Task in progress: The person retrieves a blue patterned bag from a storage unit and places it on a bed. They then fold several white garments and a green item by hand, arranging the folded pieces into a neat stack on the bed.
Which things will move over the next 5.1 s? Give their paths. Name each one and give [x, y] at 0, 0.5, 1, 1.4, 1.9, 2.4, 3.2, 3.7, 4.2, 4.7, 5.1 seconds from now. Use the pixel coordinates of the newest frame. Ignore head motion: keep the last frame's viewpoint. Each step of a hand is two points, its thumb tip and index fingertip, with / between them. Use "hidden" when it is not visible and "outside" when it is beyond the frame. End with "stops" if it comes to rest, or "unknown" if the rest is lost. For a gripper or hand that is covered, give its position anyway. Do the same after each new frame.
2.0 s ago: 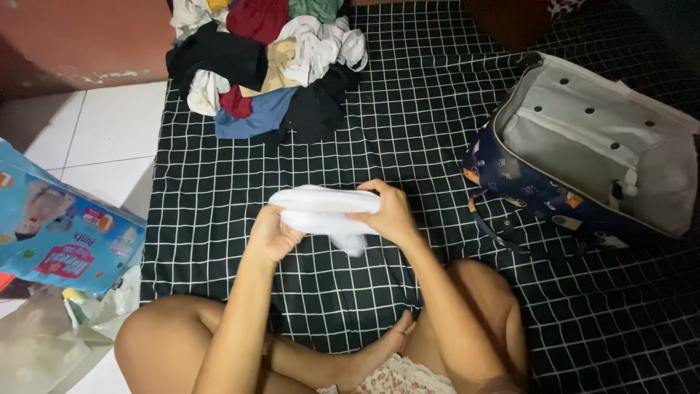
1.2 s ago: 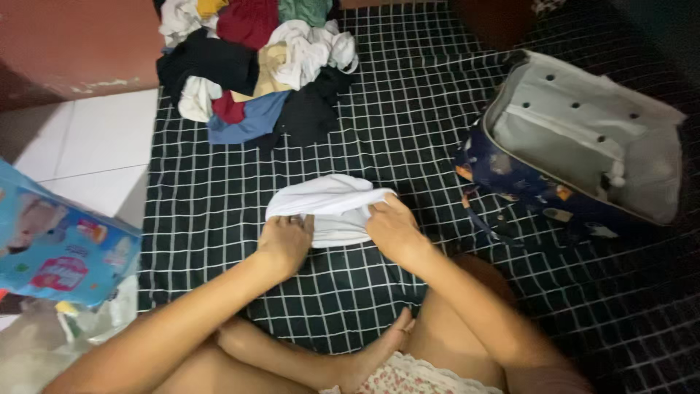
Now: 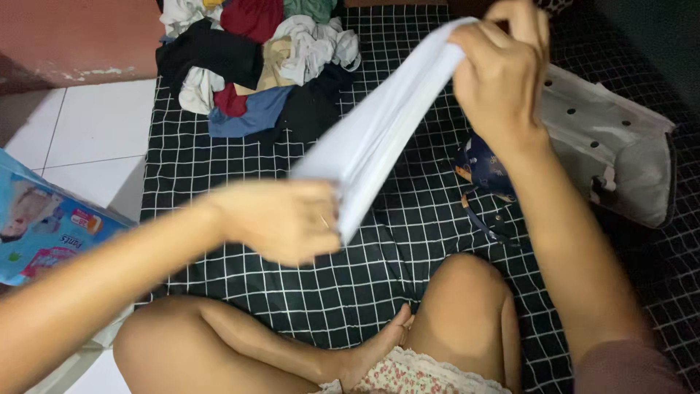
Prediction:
large white tank top: [377, 137] [352, 112] [340, 31] [325, 159] [320, 193] [311, 200] [312, 199] [315, 201] [314, 201] [320, 202] [324, 184]
left hand: [322, 245]/[320, 227] [272, 98]/[262, 84] unknown
right hand: [467, 52]/[453, 47] [446, 62]/[446, 58] outside [372, 219]/[376, 221] [342, 252]/[332, 249] [358, 134]/[361, 119] [336, 129]/[335, 121] [343, 108]/[336, 109] [350, 132]/[353, 133] [349, 191]/[358, 204] [386, 148]/[394, 142]

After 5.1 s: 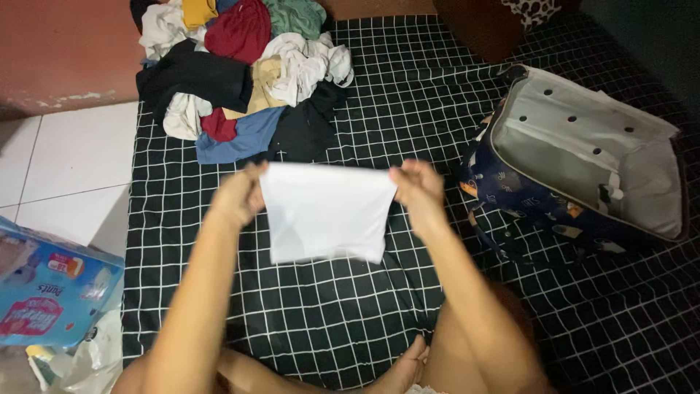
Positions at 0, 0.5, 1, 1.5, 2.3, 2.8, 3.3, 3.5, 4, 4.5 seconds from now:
large white tank top: [327, 211] [312, 120] [315, 127] [330, 218] [330, 225] [327, 227] [309, 233] [306, 232] [306, 202] [396, 134]
left hand: [264, 165]/[263, 168] [223, 92]/[178, 70] [232, 105]/[202, 91] [301, 262]/[291, 257] [366, 278]/[354, 252] [380, 245]/[370, 245] [298, 263]/[280, 271] [299, 265]/[278, 276] [278, 220]/[268, 221] [368, 110]/[359, 92]
right hand: [393, 172]/[399, 166] [407, 102]/[422, 89] [403, 109]/[411, 98] [380, 243]/[386, 236] [388, 207]/[390, 206] [363, 184]/[368, 192] [277, 198]/[285, 200] [298, 192]/[294, 179] [329, 170]/[340, 160] [419, 133]/[437, 111]

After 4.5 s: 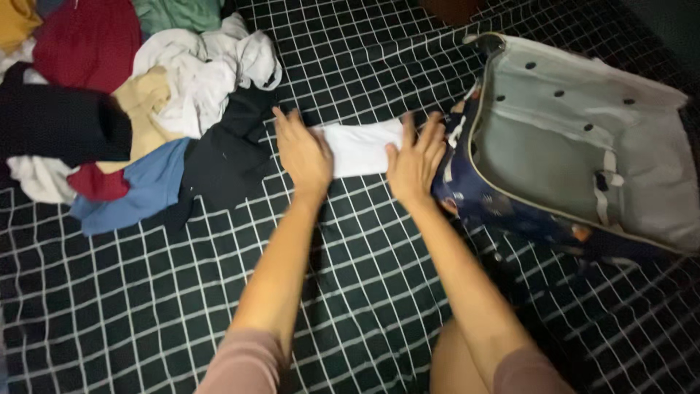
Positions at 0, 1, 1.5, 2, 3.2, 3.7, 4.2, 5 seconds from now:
small off-white tank top: [188, 82] [181, 86] [224, 349] [250, 316] [269, 348] [250, 357] [247, 381] [289, 356]
small white strappy undershirt: [224, 55] [215, 64] [208, 286] [213, 284] [351, 243] stops
left hand: [319, 130]/[303, 109] [199, 94]/[186, 98] [167, 298]/[193, 275] [248, 341]/[233, 327] [265, 355]/[261, 356] [171, 364]/[216, 355] [190, 381]/[210, 330] [286, 360]/[282, 347]
right hand: [387, 147]/[405, 118] [265, 142]/[260, 129] [290, 343]/[270, 309] [280, 320]/[284, 308] [299, 291]/[280, 295] [286, 338]/[289, 311] [337, 327]/[291, 330] [290, 324]/[281, 311]

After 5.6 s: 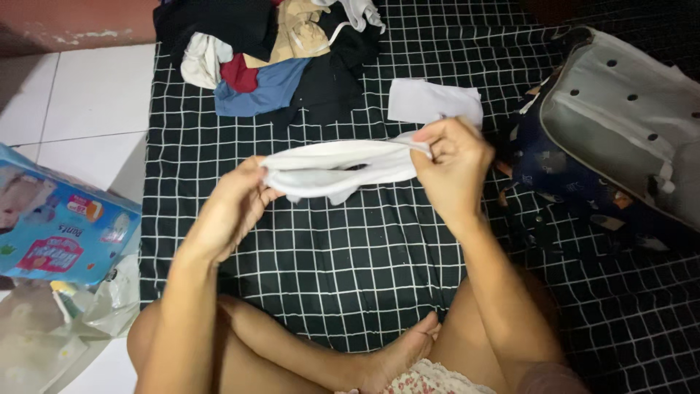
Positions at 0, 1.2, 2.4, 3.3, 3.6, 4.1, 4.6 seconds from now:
small off-white tank top: [341, 170] [309, 95] [337, 205] [344, 193] [342, 197] [334, 198] [337, 194]
left hand: [260, 165]/[284, 164] [217, 67]/[201, 63] [321, 229]/[299, 208] [373, 205]/[345, 164] [373, 204]/[348, 164] [315, 262]/[315, 242] [301, 233]/[306, 222]
right hand: [412, 149]/[415, 141] [396, 45]/[405, 42] [375, 199]/[375, 195] [333, 114]/[349, 128] [334, 134]/[338, 120] [385, 240]/[380, 226] [390, 214]/[387, 206]

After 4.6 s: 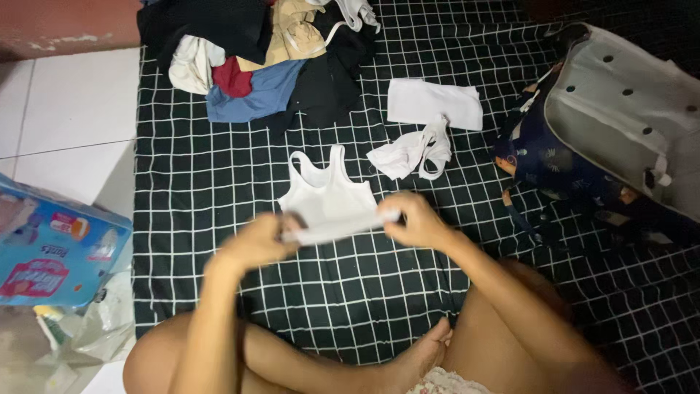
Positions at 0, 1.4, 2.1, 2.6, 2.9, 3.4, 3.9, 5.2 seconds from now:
small off-white tank top: [331, 205] [330, 215] [312, 223] [316, 223] [352, 220] [486, 171] [485, 145] [437, 154]
small white strappy undershirt: [415, 152] [415, 152] [415, 152] [415, 152] [415, 152] [419, 144] [339, 133] [337, 137]
left hand: [295, 248]/[300, 236] [274, 191]/[278, 190] [285, 183]/[290, 199] [308, 190]/[313, 190] [360, 232]/[351, 192] [450, 147]/[468, 154] [397, 139]/[373, 129] [338, 160]/[325, 149]
right hand: [388, 223]/[384, 216] [373, 177]/[372, 180] [310, 195]/[316, 196] [315, 209]/[328, 176] [349, 219]/[364, 208] [485, 157]/[497, 157] [491, 124]/[495, 123] [401, 169]/[415, 138]

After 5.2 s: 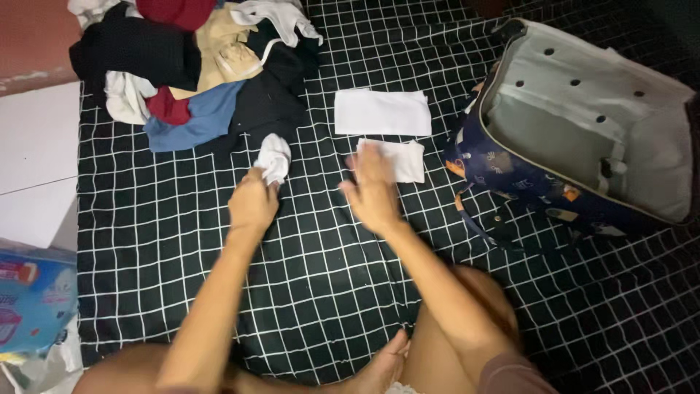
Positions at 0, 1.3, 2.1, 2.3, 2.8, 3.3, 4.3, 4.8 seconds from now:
small white strappy undershirt: [272, 160] [283, 272] [283, 261] [294, 284] [289, 287] [293, 288] [263, 269] [281, 264]
left hand: [277, 183]/[263, 172] [281, 280]/[272, 270] [321, 324]/[317, 318] [270, 275]/[274, 273] [290, 280]/[286, 282] [267, 273]/[277, 267] [178, 269]/[240, 249] [222, 274]/[227, 231]
right hand: [340, 187]/[350, 153] [290, 270]/[293, 238] [298, 252]/[301, 255] [299, 258]/[295, 256] [289, 263]/[286, 264] [295, 256]/[289, 254] [304, 247]/[302, 241] [330, 248]/[298, 243]

